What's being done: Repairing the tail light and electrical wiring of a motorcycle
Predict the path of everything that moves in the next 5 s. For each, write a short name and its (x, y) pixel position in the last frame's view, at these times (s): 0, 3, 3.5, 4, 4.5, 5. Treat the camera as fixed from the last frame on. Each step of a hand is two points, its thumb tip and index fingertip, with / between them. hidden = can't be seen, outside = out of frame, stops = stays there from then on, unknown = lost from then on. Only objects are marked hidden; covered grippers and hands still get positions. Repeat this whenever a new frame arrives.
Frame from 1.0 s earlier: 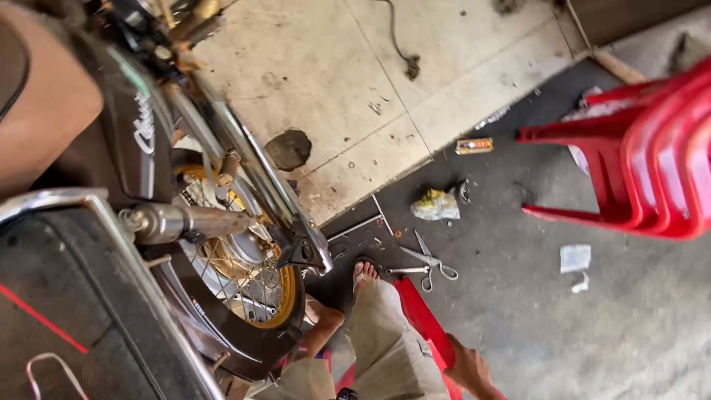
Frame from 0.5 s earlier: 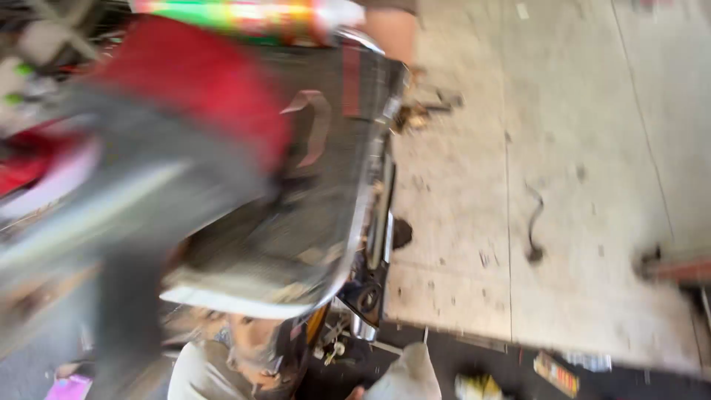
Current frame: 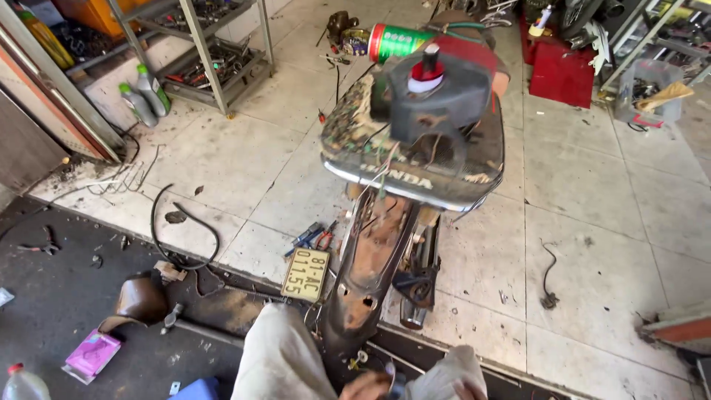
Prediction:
roll of black electrical tape: (393, 381) hidden (487, 321) (434, 285) (415, 291) (430, 268)
motorcycle wiring harness ends: (383, 206) (383, 206) (383, 206) (383, 206) (403, 208) (402, 197)
right hand: outside/(442, 376) outside/(471, 396) (472, 327)/(466, 321) (424, 297)/(432, 279) (423, 292)/(425, 287) (430, 278)/(432, 272)

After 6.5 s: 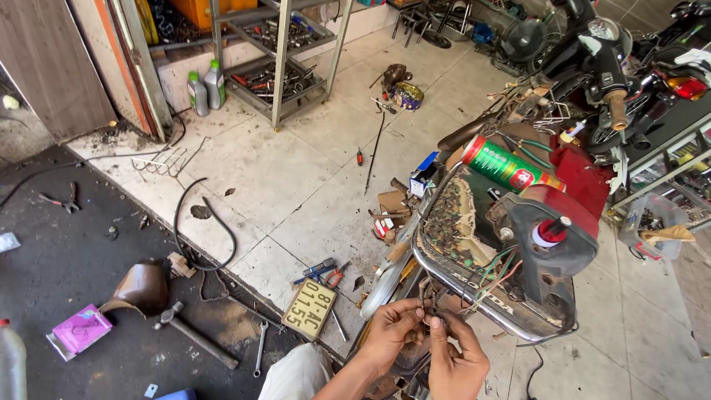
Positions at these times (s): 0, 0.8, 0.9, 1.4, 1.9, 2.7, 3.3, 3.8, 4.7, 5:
roll of black electrical tape: (431, 318) (434, 315) (436, 315) (432, 311) (434, 303) (428, 308) (421, 309) (415, 307) (420, 315) hidden
left hand: (422, 314)/(430, 306) (417, 313)/(431, 312) (423, 318)/(430, 310) (423, 316)/(431, 303) (422, 312)/(427, 294) (423, 324)/(426, 299) (420, 314)/(422, 286) (418, 314)/(419, 292) (414, 310)/(415, 298) (416, 314)/(418, 298)
right hand: (435, 325)/(440, 318) (439, 328)/(431, 324) (439, 327)/(432, 323) (436, 314)/(442, 313) (426, 322)/(434, 315) (432, 312)/(431, 308) (421, 325)/(424, 314) stops

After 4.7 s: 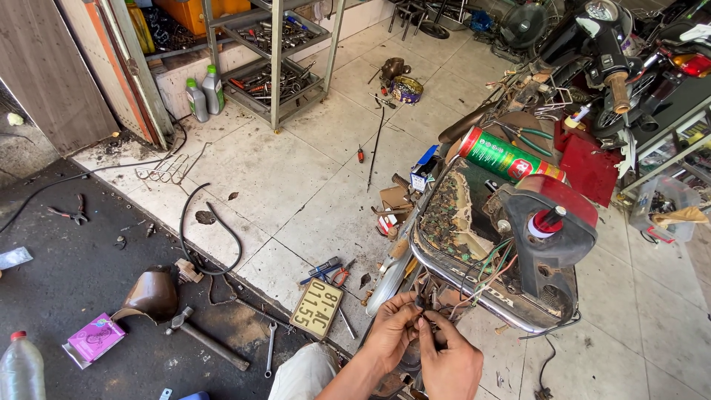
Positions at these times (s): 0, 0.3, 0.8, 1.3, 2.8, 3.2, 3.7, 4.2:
left hand: (417, 309)/(418, 297) (420, 313)/(421, 297) (419, 313)/(418, 287) (420, 313)/(425, 288) (417, 302)/(419, 310) (422, 304)/(426, 308) (423, 313)/(426, 291) (420, 311)/(433, 304)
right hand: (423, 326)/(431, 317) (421, 326)/(426, 314) (424, 320)/(423, 312) (422, 312)/(423, 309) (424, 326)/(430, 318) (422, 327)/(427, 315) (427, 314)/(429, 309) (429, 311)/(421, 309)

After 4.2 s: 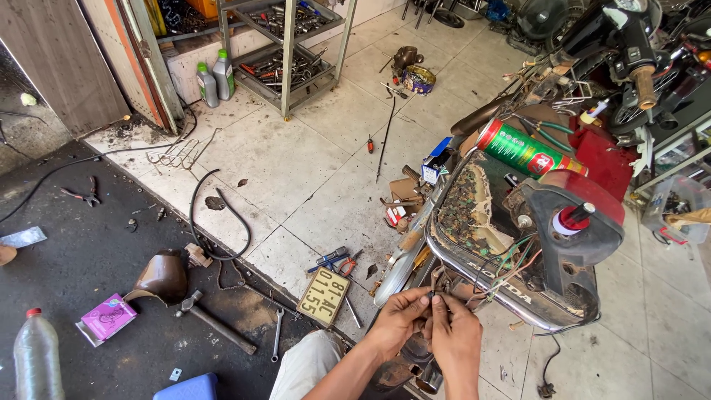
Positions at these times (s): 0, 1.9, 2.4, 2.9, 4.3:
left hand: (427, 302)/(440, 295) (429, 299)/(430, 298) (376, 319)/(376, 309) outside outside

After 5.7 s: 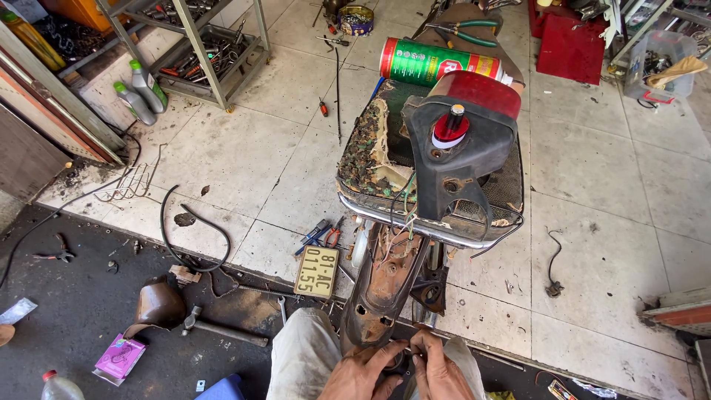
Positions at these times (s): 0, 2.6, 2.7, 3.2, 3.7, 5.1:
left hand: (392, 380)/(401, 341) (369, 342)/(373, 337) (352, 302)/(353, 292) (381, 253)/(385, 249) (392, 260)/(385, 243) (376, 240)/(382, 230)
right hand: (420, 362)/(417, 338) (333, 283)/(337, 265) (342, 268)/(342, 253) (388, 260)/(385, 249) (395, 255)/(392, 268) (381, 265)/(386, 252)

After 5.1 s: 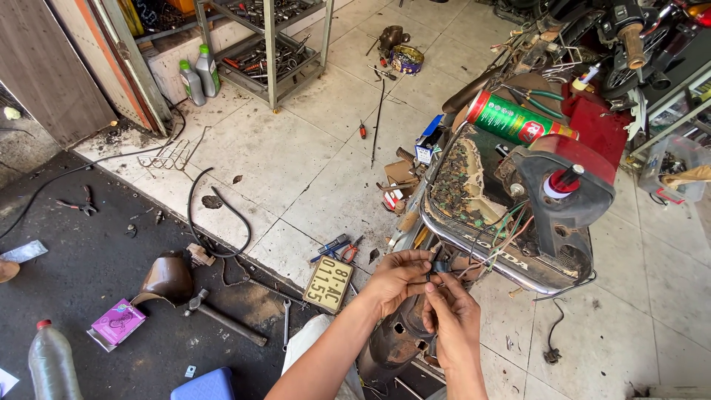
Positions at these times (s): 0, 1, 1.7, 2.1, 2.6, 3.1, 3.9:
left hand: (425, 264)/(430, 256) (424, 267)/(427, 250) (420, 278)/(432, 253) (423, 266)/(428, 249) (422, 262)/(428, 254) (427, 264)/(424, 252) (417, 279)/(428, 258)
right hand: (429, 288)/(432, 277) (431, 277)/(432, 266) (437, 266)/(429, 266) (432, 278)/(430, 271) (430, 283)/(429, 278) (431, 283)/(433, 271) (426, 267)/(423, 263)

